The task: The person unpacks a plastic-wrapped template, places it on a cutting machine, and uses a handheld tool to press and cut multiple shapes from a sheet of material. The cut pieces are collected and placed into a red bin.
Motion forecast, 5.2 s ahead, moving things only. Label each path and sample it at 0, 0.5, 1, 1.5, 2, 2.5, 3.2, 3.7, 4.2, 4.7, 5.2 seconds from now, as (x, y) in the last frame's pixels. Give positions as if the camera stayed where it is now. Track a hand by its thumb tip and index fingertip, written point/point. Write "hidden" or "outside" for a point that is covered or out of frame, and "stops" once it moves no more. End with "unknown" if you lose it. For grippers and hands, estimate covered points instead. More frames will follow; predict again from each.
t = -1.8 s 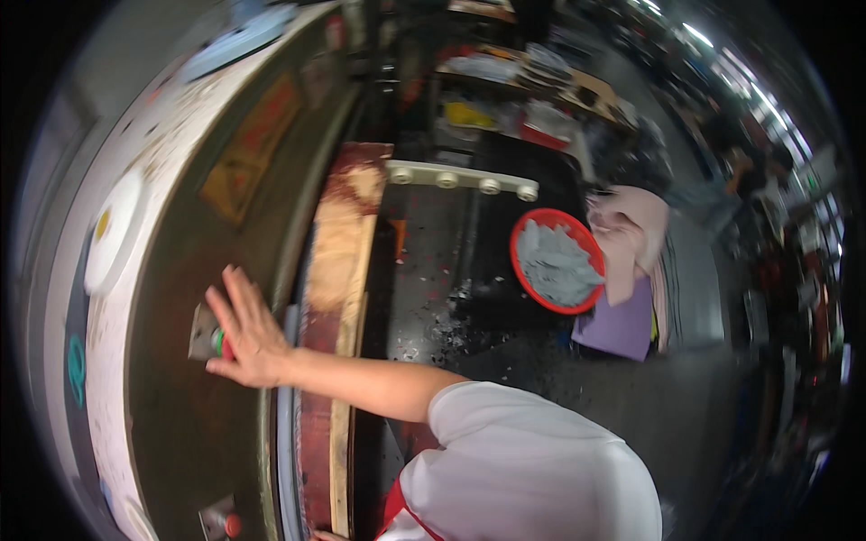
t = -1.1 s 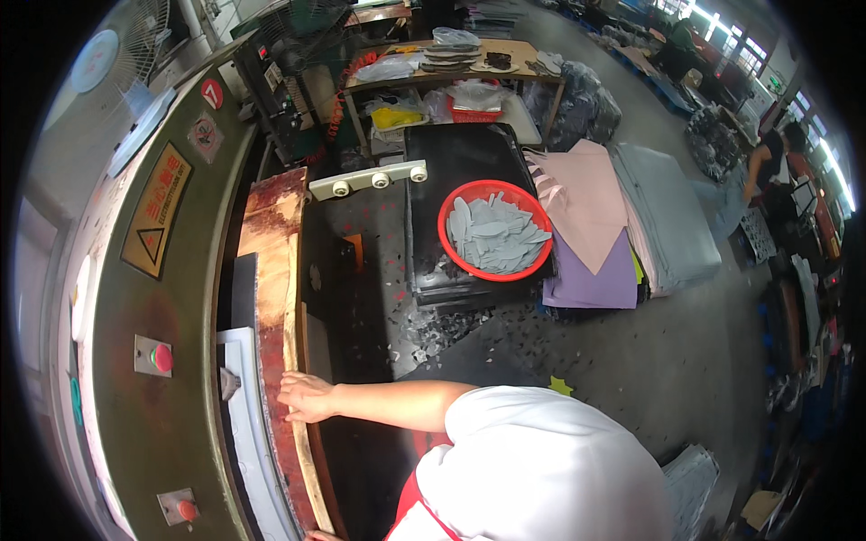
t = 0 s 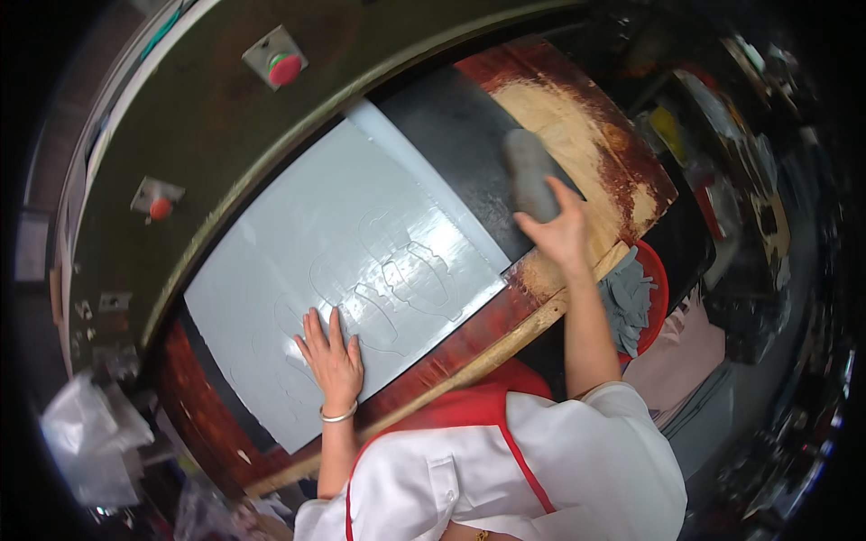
sole-shaped metal cutting die: (530, 176) (555, 191) stops
large glossy gray sheet: (338, 270) (338, 270) (345, 297) (339, 299) (326, 312) (319, 314) (291, 340) (285, 344) (263, 354) (295, 339) (342, 281)
gray sole-shaped cut pieces: hidden (424, 275) (316, 252) (392, 329) (246, 306) (295, 331) (304, 383) (278, 401) (205, 414) (237, 414) hidden
left hand: (352, 339)/(334, 312) (439, 325)/(436, 289) (284, 254)/(297, 230) (411, 344)/(403, 319) (283, 338)/(279, 320) (280, 323)/(284, 325) (297, 381)/(295, 371) (316, 428)/(305, 412) (186, 441)/(189, 429) (272, 426)/(246, 411) (249, 329)/(219, 320)
right hand: (519, 217)/(546, 178) (495, 322)/(484, 307) (483, 300)/(468, 294) (433, 335)/(420, 324) (411, 362)/(404, 344) (403, 354)/(386, 348) (357, 396)/(342, 378) (343, 434)/(340, 408) (354, 408)/(345, 395) (460, 350)/(451, 354) (432, 355)/(433, 374)

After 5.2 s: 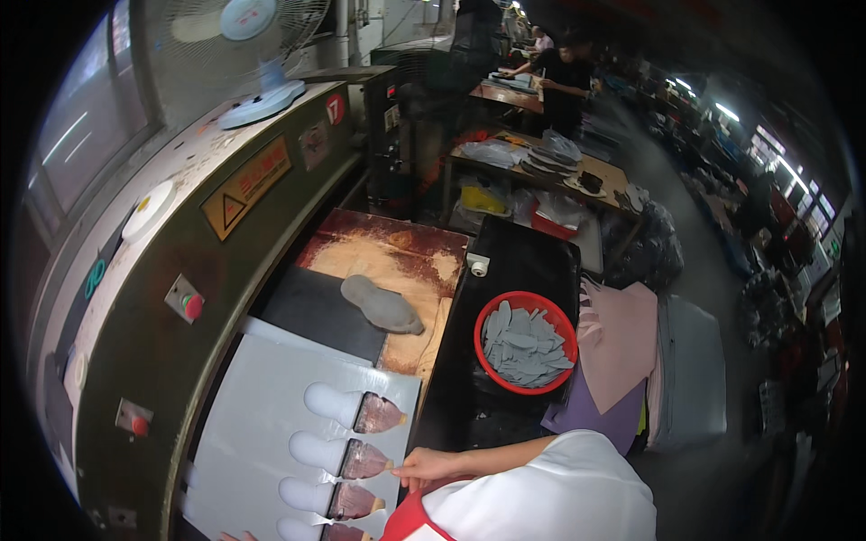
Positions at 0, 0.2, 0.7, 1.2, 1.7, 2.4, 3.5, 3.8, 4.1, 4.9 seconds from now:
large glossy gray sheet: (291, 446) (293, 429) (291, 425) (303, 426) (275, 460) (303, 477) (269, 473) (283, 467) (271, 457) (245, 462)
left hand: (250, 533)/(220, 533) (282, 500)/(249, 492) (259, 535)/(242, 534) outside outside outside outside outside (226, 527)/(217, 532) (244, 512)/(222, 511)
right hand: (391, 471)/(407, 487) (390, 455)/(403, 466) (372, 365)/(375, 343) (378, 373)/(389, 362) (383, 379)/(385, 367) (444, 360)/(443, 347) (362, 364)/(368, 361) (416, 371)/(427, 371) (363, 353)/(377, 346) (346, 307)/(350, 266)

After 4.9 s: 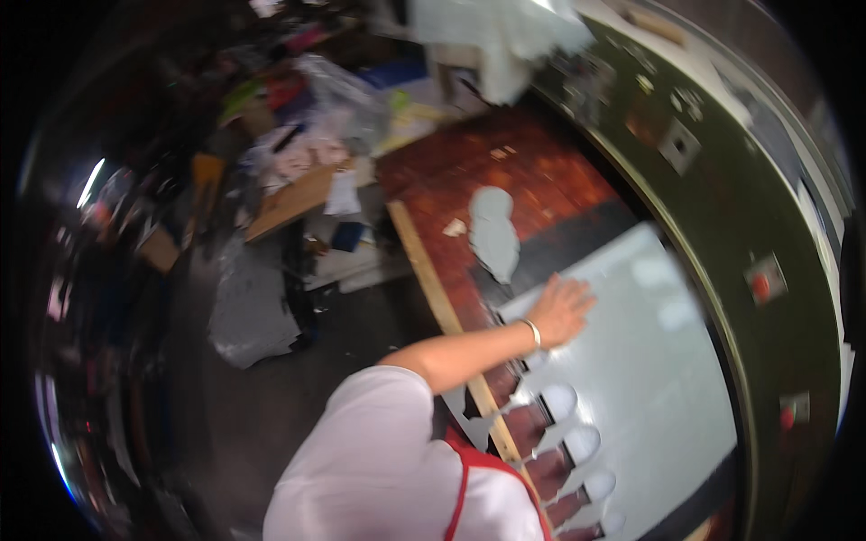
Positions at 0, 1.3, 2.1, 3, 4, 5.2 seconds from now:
sole-shaped metal cutting die: outside outside hidden (612, 348) hidden (614, 365)
large glossy gray sheet: (622, 385) (602, 407) (622, 400) (613, 383) stops
worn wooden sliding table: (582, 345) (553, 381) (579, 335) (568, 372) stops
left hand: (580, 324)/(592, 297) (502, 309)/(508, 296) (566, 315)/(559, 314) (493, 346)/(480, 344) (576, 284)/(560, 285) (490, 337)/(480, 334)
right hand: outside (710, 509)/(716, 525) (628, 483)/(635, 493) (576, 381)/(629, 367) (743, 437)/(748, 478) (574, 392)/(623, 386)

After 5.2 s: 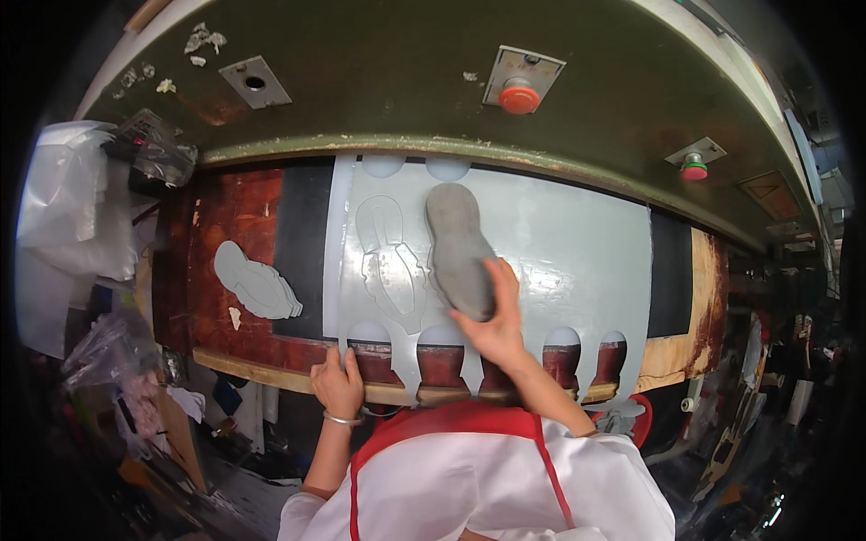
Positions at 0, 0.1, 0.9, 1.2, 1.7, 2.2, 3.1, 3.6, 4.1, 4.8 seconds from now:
sole-shaped metal cutting die: (461, 252) (479, 253) (529, 184) (529, 184) (529, 184) (536, 240) hidden hidden (557, 227) (616, 244)
large glossy gray sheet: (494, 270) (494, 270) (494, 270) (494, 270) (486, 230) (466, 254) (466, 254) (487, 220) (513, 264) (513, 264)
worn wooden sliding table: (447, 284) (447, 284) (464, 257) (473, 242) (472, 258) (449, 282) (449, 282) (464, 250) (470, 288) (501, 284)
left hand: (348, 350)/(342, 356) (349, 355)/(344, 360) (339, 241)/(334, 245) (335, 212)/(334, 221) (328, 247)/(330, 260) (335, 342)/(331, 349) (326, 212)/(322, 229) (316, 213)/(319, 233) (323, 314)/(322, 323) (328, 326)/(323, 328)
right hand: (459, 309)/(494, 255) (484, 314)/(516, 258) (675, 154)/(717, 173) (652, 181)/(698, 190) (640, 263)/(647, 262) (527, 297)/(565, 253) (646, 147)/(701, 162) (631, 246)/(629, 253) (542, 274)/(584, 241) (600, 280)/(650, 253)

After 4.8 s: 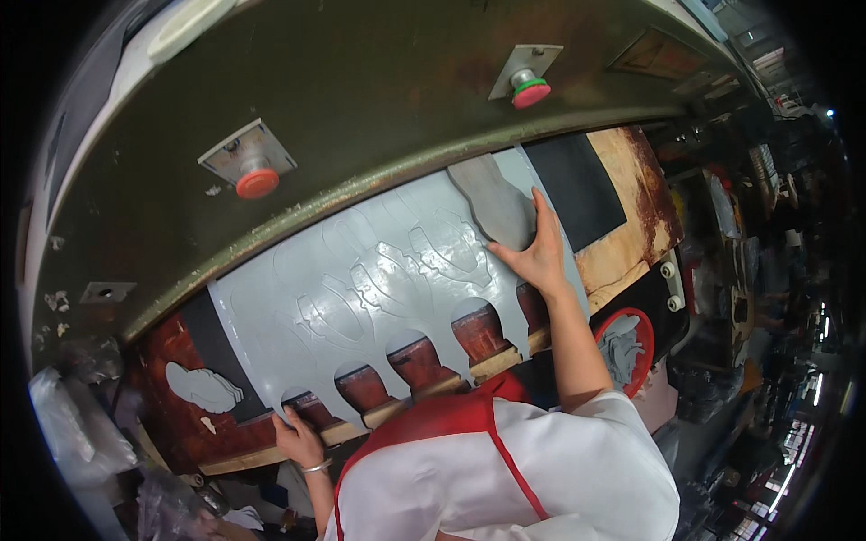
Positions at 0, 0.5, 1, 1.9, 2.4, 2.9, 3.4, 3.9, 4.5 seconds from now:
sole-shaped metal cutting die: (494, 200) hidden hidden (514, 261) (626, 271) (624, 281) stops
large glossy gray sheet: (392, 281) (392, 281) (393, 213) (444, 296) (444, 296) (444, 296) (444, 296) (424, 307) (410, 316)
worn wooden sliding table: (399, 298) (394, 250) (416, 186) (409, 207) (392, 268) stops
gray sole-shaped cut pieces: hidden hidden hidden hidden hidden (540, 319) (410, 281) (462, 335) (417, 385)
left hand: (286, 404)/(285, 405) (227, 315)/(226, 324) (213, 297)/(213, 299) (248, 392)/(234, 388) (439, 315)/(438, 297) (524, 363)/(547, 331) (437, 313)/(434, 288) (479, 390)/(507, 362) (426, 423)/(454, 402)
right hand: (498, 241)/(539, 187) (465, 99)/(551, 72) (491, 155)/(498, 165) (488, 301)/(507, 255) (589, 292)/(614, 266) (578, 332)/(559, 292) (580, 334)/(587, 310) (528, 335)/(532, 375) (470, 385)/(480, 407)

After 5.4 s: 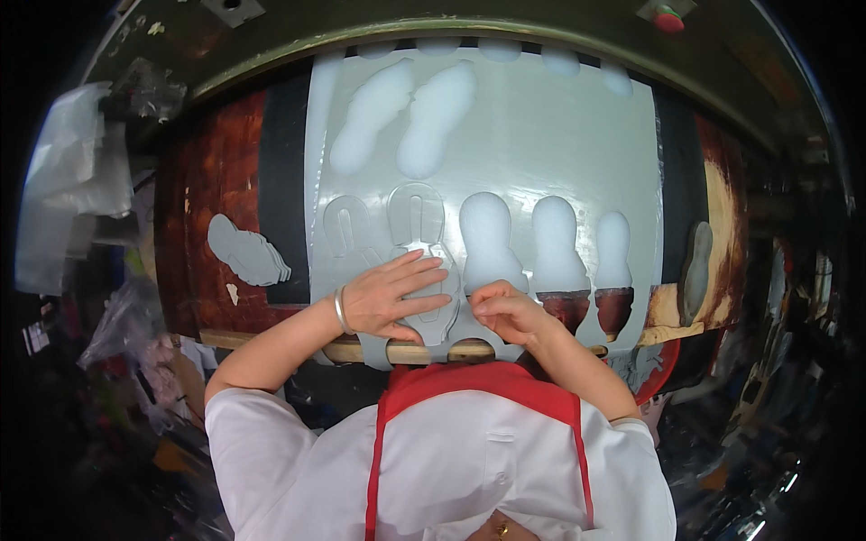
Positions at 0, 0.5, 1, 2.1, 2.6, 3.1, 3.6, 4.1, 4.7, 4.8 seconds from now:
sole-shaped metal cutting die: (695, 272) (695, 272) (695, 272) (695, 272) (701, 251) (529, 146) (530, 99) stops
large glossy gray sheet: (487, 183) (471, 182) (460, 176) (498, 168) (493, 186) (482, 165) (482, 165) (482, 165) (506, 134) (493, 141)
worn wooden sliding table: (453, 203) (453, 203) (453, 203) (453, 203) (453, 203) (453, 203) (462, 211) (456, 205) (497, 137) (501, 146)
gray sole-shaped cut pieces: (424, 260) (340, 201) (371, 274) (237, 218) (237, 218) (237, 218) (237, 218) (237, 218) hidden hidden
left hand: (412, 316)/(447, 299) (341, 270)/(356, 253) (328, 272)/(337, 248) (412, 177)/(414, 137) (434, 244)/(437, 206) (451, 240)/(445, 198) (427, 179)/(418, 139) (298, 171)/(295, 174) (303, 161)/(305, 164) (299, 173)/(300, 166)
right hand: (475, 310)/(478, 318) (427, 350)/(429, 339) (420, 333)/(416, 333) (664, 285)/(692, 278) (678, 276)/(702, 266) (514, 197)/(559, 168) (560, 131)/(596, 109) (649, 51)/(713, 77) (560, 153)/(563, 157) (561, 171)/(563, 173)

